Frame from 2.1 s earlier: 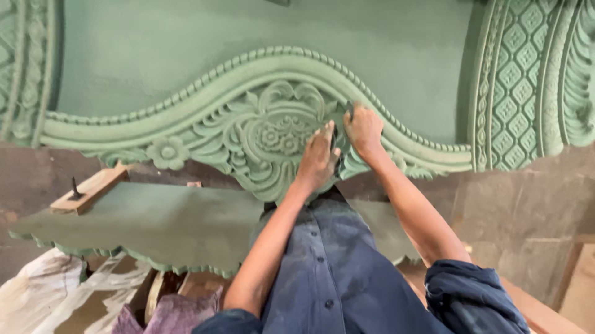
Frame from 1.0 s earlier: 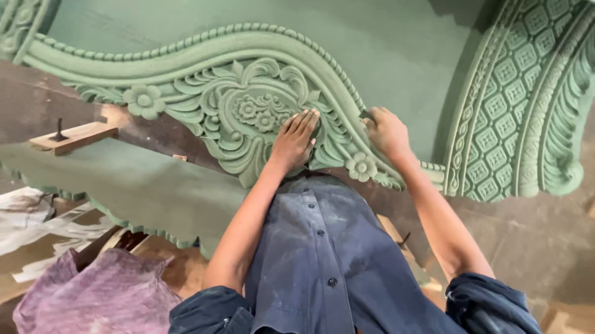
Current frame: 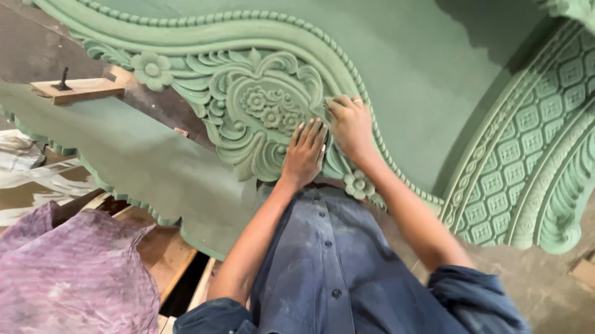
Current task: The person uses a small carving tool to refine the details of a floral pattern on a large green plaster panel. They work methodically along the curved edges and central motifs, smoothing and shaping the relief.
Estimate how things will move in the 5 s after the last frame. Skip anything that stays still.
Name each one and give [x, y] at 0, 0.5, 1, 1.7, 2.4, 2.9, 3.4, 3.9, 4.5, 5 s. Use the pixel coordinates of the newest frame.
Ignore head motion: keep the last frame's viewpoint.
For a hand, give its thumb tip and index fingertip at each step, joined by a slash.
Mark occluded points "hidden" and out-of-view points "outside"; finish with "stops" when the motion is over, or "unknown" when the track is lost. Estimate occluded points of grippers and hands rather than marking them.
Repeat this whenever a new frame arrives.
dark folded sandpaper piece: [329, 102] [332, 96] [334, 86] [344, 73] [344, 71] [349, 73] [349, 82] [338, 104] [345, 101] [351, 84]
left hand: [322, 146]/[324, 124] [323, 141]/[321, 120] [324, 141]/[323, 117] [327, 137]/[324, 115] [328, 136]/[326, 113] [328, 136]/[326, 113] [327, 137]/[325, 114] [322, 132]/[320, 112] [325, 143]/[326, 122] [312, 107]/[324, 86]
right hand: [335, 113]/[330, 100] [333, 113]/[335, 87] [334, 91]/[336, 86] [342, 77]/[353, 76] [344, 76]/[352, 75] [344, 80]/[353, 79] [345, 90]/[348, 86] [341, 109]/[344, 107] [343, 90]/[348, 98] [344, 86]/[347, 95]

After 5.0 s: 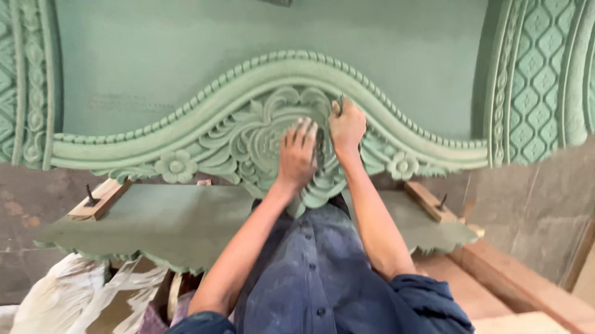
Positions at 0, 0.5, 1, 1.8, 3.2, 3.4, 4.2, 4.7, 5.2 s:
dark folded sandpaper piece: [339, 104] [341, 113] [343, 121] [360, 164] hidden hidden hidden hidden hidden
left hand: [315, 149]/[315, 127] [317, 147]/[319, 128] [314, 143]/[317, 125] [322, 146]/[320, 127] [297, 148]/[319, 131] [323, 154]/[346, 139] [328, 162]/[349, 145] [311, 138]/[325, 112] [314, 156]/[324, 132]
right hand: [335, 109]/[342, 114] [349, 128]/[350, 120] [338, 130]/[339, 113] [326, 153]/[348, 138] [351, 150]/[365, 141] [352, 149]/[365, 140] [360, 149]/[372, 137] [362, 149]/[373, 139] [360, 149]/[367, 139]

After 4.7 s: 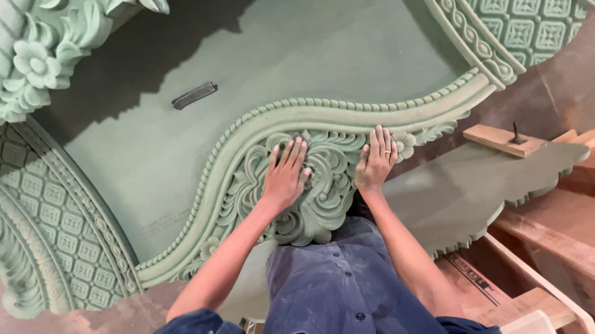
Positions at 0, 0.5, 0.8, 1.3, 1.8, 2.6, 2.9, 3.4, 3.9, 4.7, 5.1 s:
dark folded sandpaper piece: hidden hidden [385, 176] [388, 196] [389, 197] [354, 162] [361, 162] [335, 183] [376, 168] [367, 178] [358, 180]
small dark sandpaper piece: hidden hidden hidden hidden hidden [318, 200] [306, 206] [306, 209] [307, 207] [308, 211] [312, 212]
left hand: [312, 165]/[308, 138] [328, 176]/[322, 152] [354, 185]/[345, 161] [348, 188]/[350, 159] [344, 177]/[350, 156] [324, 198]/[318, 187] [309, 207]/[303, 194] [311, 205]/[303, 191] [313, 206]/[305, 193] [315, 208]/[304, 194] [318, 207]/[307, 193]
right hand: [369, 143]/[375, 127] [367, 144]/[368, 131] [384, 171]/[382, 160] [380, 187]/[379, 178] [381, 192]/[378, 185] [355, 173]/[347, 162] [356, 173]/[343, 158] [349, 186]/[339, 170] [368, 185]/[350, 171] [370, 183]/[364, 170] [350, 194]/[343, 175]

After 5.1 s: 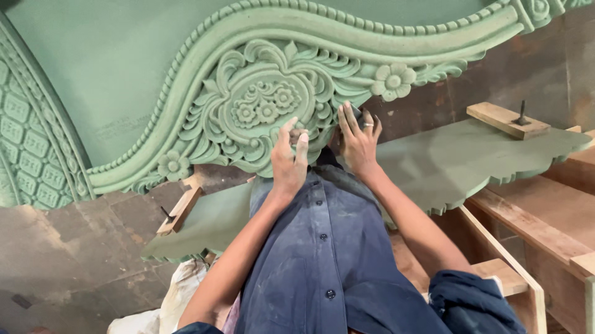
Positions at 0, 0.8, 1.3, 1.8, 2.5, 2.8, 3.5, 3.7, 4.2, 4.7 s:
dark folded sandpaper piece: [354, 113] [347, 116] [329, 144] [326, 130] [326, 130] [327, 120] [295, 165] [314, 148] [285, 211] [290, 228]
small dark sandpaper piece: [296, 137] [296, 135] [289, 145] [286, 143] [284, 138] [287, 138] [243, 140] [247, 146] [291, 164] [307, 160]
left hand: [303, 133]/[294, 116] [301, 136]/[293, 120] [296, 140]/[293, 128] [291, 141]/[288, 129] [291, 140]/[288, 129] [292, 140]/[290, 129] [251, 140]/[253, 128] [252, 147]/[254, 137] [290, 171]/[280, 164] [285, 158]/[291, 156]
right hand: [343, 128]/[339, 104] [357, 131]/[334, 108] [330, 149]/[311, 129] [326, 158]/[313, 132] [336, 150]/[315, 131] [328, 146]/[317, 118] [308, 175]/[286, 150] [312, 175]/[315, 140] [275, 208]/[294, 195] [285, 221]/[299, 213]

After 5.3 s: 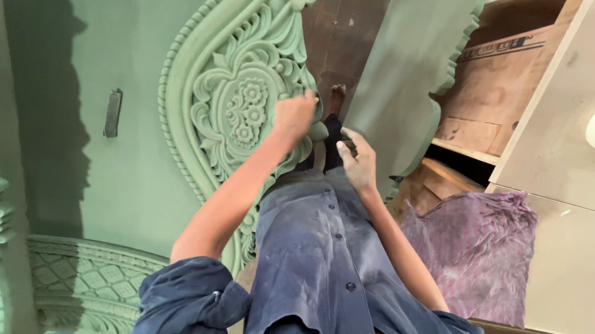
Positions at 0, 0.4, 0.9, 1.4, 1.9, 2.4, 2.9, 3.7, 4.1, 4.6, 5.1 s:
dark folded sandpaper piece: [351, 147] [356, 148] [357, 143] [360, 150] [359, 142] [356, 145] [302, 134] [325, 111] [278, 109] [326, 100] [306, 92]
small dark sandpaper piece: [314, 97] [301, 90] [314, 80] [289, 89] [305, 106] [300, 116] [294, 127] [251, 145] [243, 145] [233, 145] [231, 151]
left hand: [312, 108]/[303, 108] [310, 81]/[297, 81] [319, 82]/[305, 89] [308, 89]/[294, 93] [287, 112]/[293, 106] [269, 119]/[267, 118] [306, 131]/[306, 121] [257, 135]/[258, 132] [250, 138]/[253, 139] [238, 137]/[244, 139] [235, 143]/[242, 147]
right hand: [341, 146]/[344, 131] [345, 142]/[349, 128] [343, 140]/[347, 126] [349, 142]/[354, 128] [346, 140]/[349, 125] [344, 139]/[348, 124] [303, 142]/[298, 129] [298, 116]/[287, 111] [281, 113]/[271, 109] [300, 121]/[283, 116] [300, 121]/[280, 117]

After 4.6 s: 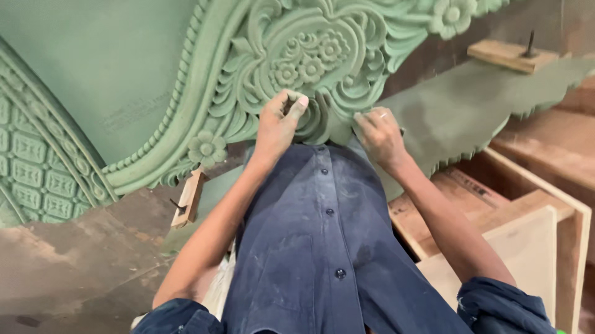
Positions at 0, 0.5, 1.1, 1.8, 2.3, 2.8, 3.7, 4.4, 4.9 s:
dark folded sandpaper piece: [396, 131] [383, 110] [373, 135] [373, 131] [363, 140] [360, 137] [385, 141] [347, 117] hidden
small dark sandpaper piece: [291, 103] [285, 107] hidden hidden hidden hidden [306, 155] [302, 142] [300, 144]
left hand: [305, 100]/[304, 106] [298, 105]/[298, 111] [356, 156]/[363, 127] [355, 138]/[349, 136] [351, 140]/[348, 134] [352, 141]/[342, 140] [320, 156]/[314, 156] [314, 143]/[309, 141] [310, 144]/[304, 143]
right hand: [356, 127]/[349, 113] [354, 127]/[344, 111] [375, 125]/[372, 131] [356, 141]/[374, 132] [366, 139]/[380, 131] [357, 148]/[366, 135] [374, 165]/[373, 130] [333, 151]/[348, 122] [333, 144]/[359, 127]

